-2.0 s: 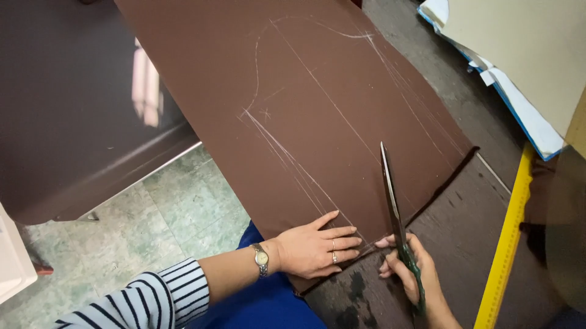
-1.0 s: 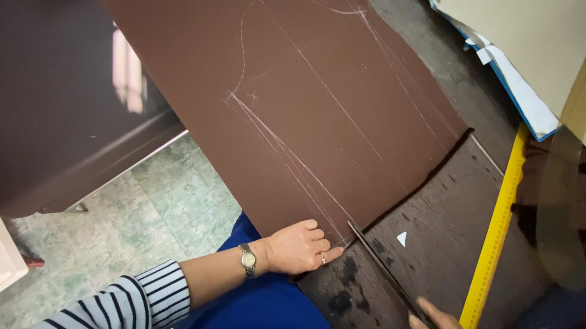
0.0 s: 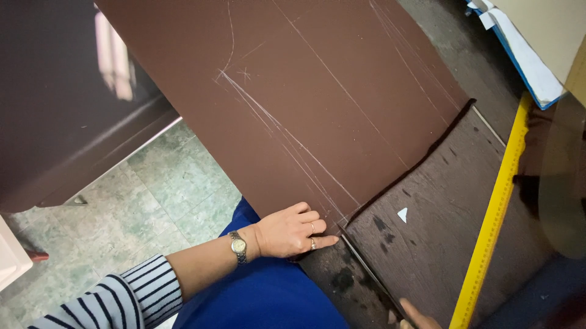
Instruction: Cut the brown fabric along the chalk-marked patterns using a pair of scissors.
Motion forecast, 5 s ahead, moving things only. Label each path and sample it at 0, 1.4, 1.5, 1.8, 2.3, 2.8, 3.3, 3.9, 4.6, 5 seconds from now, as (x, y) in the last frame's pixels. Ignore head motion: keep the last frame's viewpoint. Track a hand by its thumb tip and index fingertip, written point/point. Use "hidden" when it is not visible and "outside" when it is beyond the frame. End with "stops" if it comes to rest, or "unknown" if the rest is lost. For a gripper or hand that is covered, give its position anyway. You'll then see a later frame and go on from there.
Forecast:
right hand: (391, 323)/(393, 307) (387, 308)/(379, 303) (387, 307)/(378, 297) (384, 308)/(377, 311) (381, 310)/(368, 303) (384, 308)/(377, 310) (384, 313)/(387, 318) (384, 314)/(376, 309) (380, 313)/(386, 320) (379, 307)/(382, 312)

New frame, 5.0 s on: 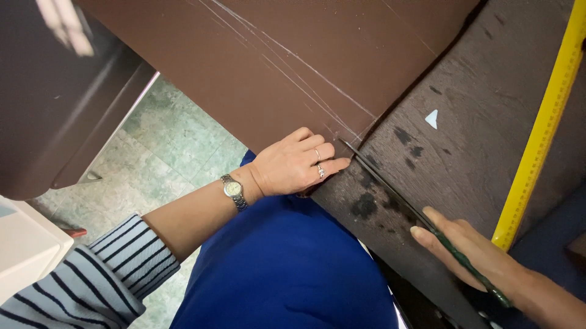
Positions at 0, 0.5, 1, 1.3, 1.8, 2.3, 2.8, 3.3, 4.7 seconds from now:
green-handled tailor's scissors: (419, 216) (419, 216) (419, 216) (418, 215) (420, 216) (409, 204) (409, 201) (391, 184) (378, 169)
left hand: (330, 161)/(349, 159) (332, 161)/(349, 159) (332, 160)/(349, 158) (331, 161)/(349, 160) (334, 164)/(348, 159) (330, 165)/(339, 165) (325, 159)/(334, 165) stops
right hand: (412, 228)/(416, 233) (411, 227)/(413, 236) (411, 227)/(414, 241) (409, 228)/(418, 239) (413, 226)/(414, 235) (401, 216)/(411, 222) (403, 212)/(417, 221) (377, 190)/(383, 194) (366, 179)/(380, 198)

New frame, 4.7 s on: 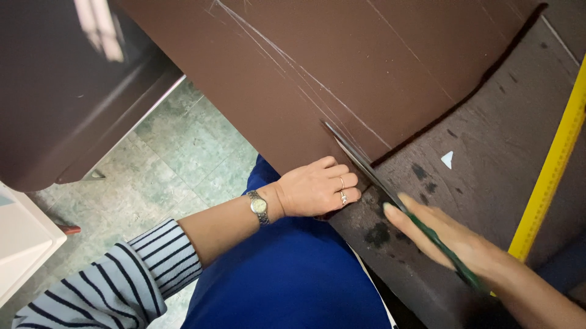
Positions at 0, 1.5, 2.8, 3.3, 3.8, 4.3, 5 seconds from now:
green-handled tailor's scissors: (397, 202) (377, 170) (346, 135) (340, 121) (326, 105) (306, 80) (287, 56)
left hand: (347, 194)/(353, 195) (357, 202)/(350, 195) (292, 137)/(243, 60) (267, 116)/(212, 40) (269, 118)/(212, 41) (268, 118)/(206, 36) (267, 116)/(204, 35)
right hand: (385, 211)/(396, 230) (360, 172)/(376, 198) (335, 143)/(360, 161) (326, 128)/(358, 146) (312, 113)/(342, 122) (291, 84)/(317, 111) (273, 61)/(304, 84)

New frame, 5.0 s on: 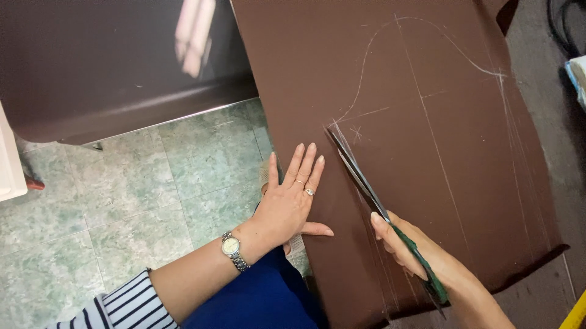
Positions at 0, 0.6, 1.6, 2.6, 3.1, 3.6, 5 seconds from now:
green-handled tailor's scissors: (384, 214) (382, 204) outside outside outside outside outside
left hand: (333, 235)/(322, 157) (335, 236)/(323, 158) (450, 251)/(476, 236) (561, 292)/(579, 274) (552, 297)/(579, 288) (552, 297)/(579, 288) (553, 304)/(579, 287)
right hand: (372, 214)/(387, 241) (369, 205)/(387, 224) outside outside outside outside outside

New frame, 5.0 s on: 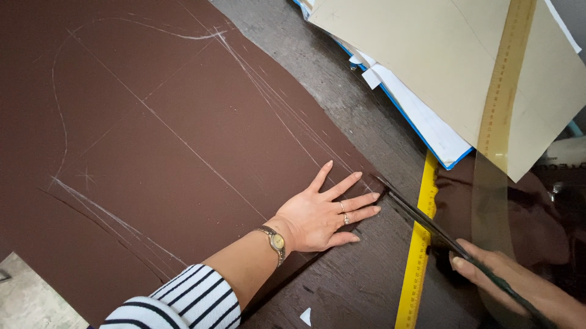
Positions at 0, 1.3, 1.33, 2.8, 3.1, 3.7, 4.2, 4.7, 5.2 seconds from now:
green-handled tailor's scissors: (450, 241) (434, 237) (433, 237) (418, 226) (417, 224) (417, 227) (416, 230) (410, 222) (402, 215)
right hand: (452, 263)/(457, 274) (429, 249)/(411, 245) (429, 250)/(412, 246) (418, 241)/(413, 246) (412, 234)/(408, 247) (409, 238)/(400, 229) (407, 239)/(409, 244) (401, 230)/(387, 211) (394, 224)/(384, 232)

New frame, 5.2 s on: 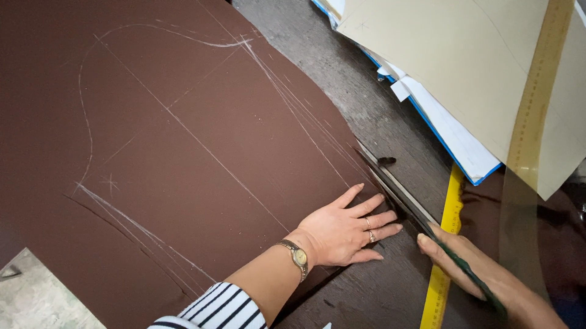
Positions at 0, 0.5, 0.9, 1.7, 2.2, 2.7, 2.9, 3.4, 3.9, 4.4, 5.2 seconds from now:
green-handled tailor's scissors: (427, 229) (427, 228) (414, 215) (416, 215) (403, 199) (408, 204) (404, 203) (380, 179) (380, 181) (378, 176) (368, 169)
left hand: (381, 260)/(400, 227) (381, 260)/(400, 226) (381, 261)/(400, 228) (381, 259)/(400, 226) (381, 260)/(399, 225) (381, 260)/(396, 225) (366, 255)/(379, 223) (282, 137)/(289, 106) (281, 136)/(291, 107) (283, 134)/(289, 103) (283, 133)/(288, 100)
right hand: (419, 239)/(407, 246) (422, 239)/(418, 251) (406, 222)/(390, 210) (410, 223)/(396, 220) (393, 205)/(399, 217) (395, 209)/(382, 197) (395, 210)/(382, 209) (377, 188)/(386, 215) (373, 191)/(393, 210) (377, 182)/(383, 206) (358, 174)/(369, 194)

